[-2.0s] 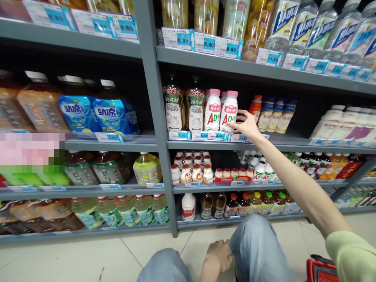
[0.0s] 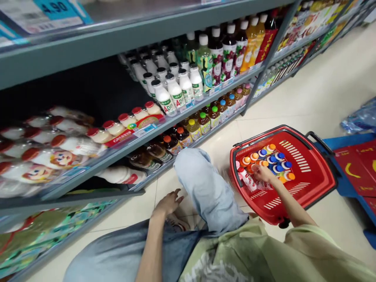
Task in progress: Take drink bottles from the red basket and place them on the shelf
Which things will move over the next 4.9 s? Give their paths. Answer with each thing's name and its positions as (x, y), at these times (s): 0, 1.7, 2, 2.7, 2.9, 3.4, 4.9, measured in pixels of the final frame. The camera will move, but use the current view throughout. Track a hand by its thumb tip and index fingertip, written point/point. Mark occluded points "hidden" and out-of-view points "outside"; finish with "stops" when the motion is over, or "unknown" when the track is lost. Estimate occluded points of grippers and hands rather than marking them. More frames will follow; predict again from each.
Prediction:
white AD milk bottle with pink cap: (248, 180) (178, 176) (111, 199) (125, 204) (130, 200) (127, 194) (134, 190)
left hand: (182, 196)/(181, 190) (140, 194)/(160, 186) (121, 189)/(145, 188) (142, 193)/(157, 194) (146, 192)/(159, 192) (141, 193)/(153, 188) (139, 193)/(151, 190)
right hand: (256, 172)/(253, 171) (179, 149)/(183, 136) outside/(37, 201) (38, 212)/(71, 210) (49, 205)/(78, 200) (52, 189)/(82, 182) (92, 166)/(91, 173)

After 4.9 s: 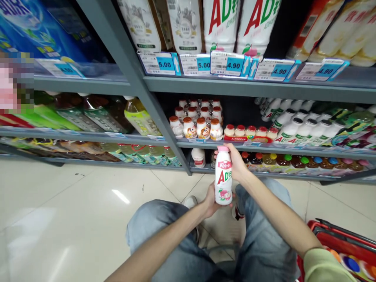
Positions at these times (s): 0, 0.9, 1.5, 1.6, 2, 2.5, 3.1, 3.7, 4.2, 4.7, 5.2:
white AD milk bottle with pink cap: (223, 177) (224, 176) (225, 176) (225, 176) (226, 185) stops
left hand: (220, 180)/(231, 187) (221, 182)/(232, 187) (222, 180)/(233, 187) (222, 179)/(233, 187) (228, 186)/(239, 202) (220, 183)/(234, 189) (222, 184)/(234, 190) (222, 185)/(235, 192) (222, 186)/(237, 192) (222, 186)/(237, 193) (221, 182)/(239, 196)
right hand: (223, 144)/(218, 148) (222, 145)/(217, 149) (221, 144)/(217, 148) (221, 143)/(218, 148) (222, 141)/(217, 157) (215, 147)/(214, 153) (216, 150)/(214, 153) (216, 150)/(215, 154) (216, 150)/(215, 153) (217, 150)/(216, 153) (219, 146)/(220, 155)

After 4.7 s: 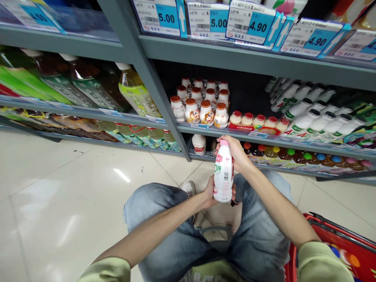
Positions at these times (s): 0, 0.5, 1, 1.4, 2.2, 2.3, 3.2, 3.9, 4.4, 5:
left hand: (222, 174)/(236, 183) (222, 171)/(238, 186) (220, 168)/(238, 188) (217, 169)/(233, 187) stops

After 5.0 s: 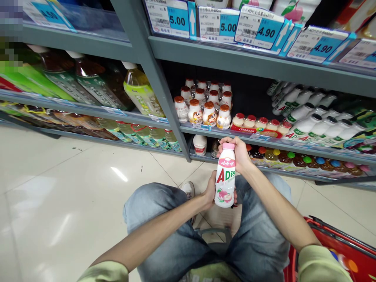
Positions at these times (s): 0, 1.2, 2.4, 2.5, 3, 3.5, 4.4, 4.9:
right hand: (228, 143)/(224, 140) (227, 143)/(222, 139) (227, 143)/(223, 142) (226, 143)/(222, 142) (229, 143)/(224, 141) (236, 138)/(232, 136) (227, 140)/(224, 139) (226, 136)/(222, 135)

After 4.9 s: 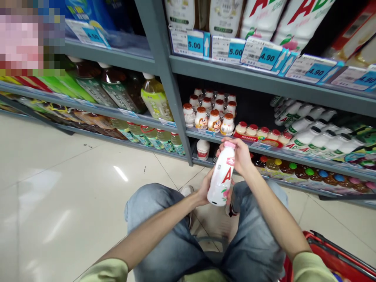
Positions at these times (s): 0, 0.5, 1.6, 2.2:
white AD milk bottle with pink cap: (300, 20) (300, 20) (300, 20) outside
white AD milk bottle with pink cap: (223, 175) (229, 170) (242, 174) (245, 176)
right hand: (229, 142)/(224, 141) (232, 139)/(229, 146) (261, 145)/(246, 147) (262, 147)/(247, 149)

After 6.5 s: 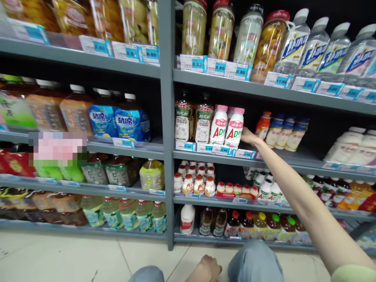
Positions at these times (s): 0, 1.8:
left hand: outside/(218, 276) (221, 281)/(220, 272)
right hand: (231, 138)/(231, 130) (228, 130)/(231, 125)

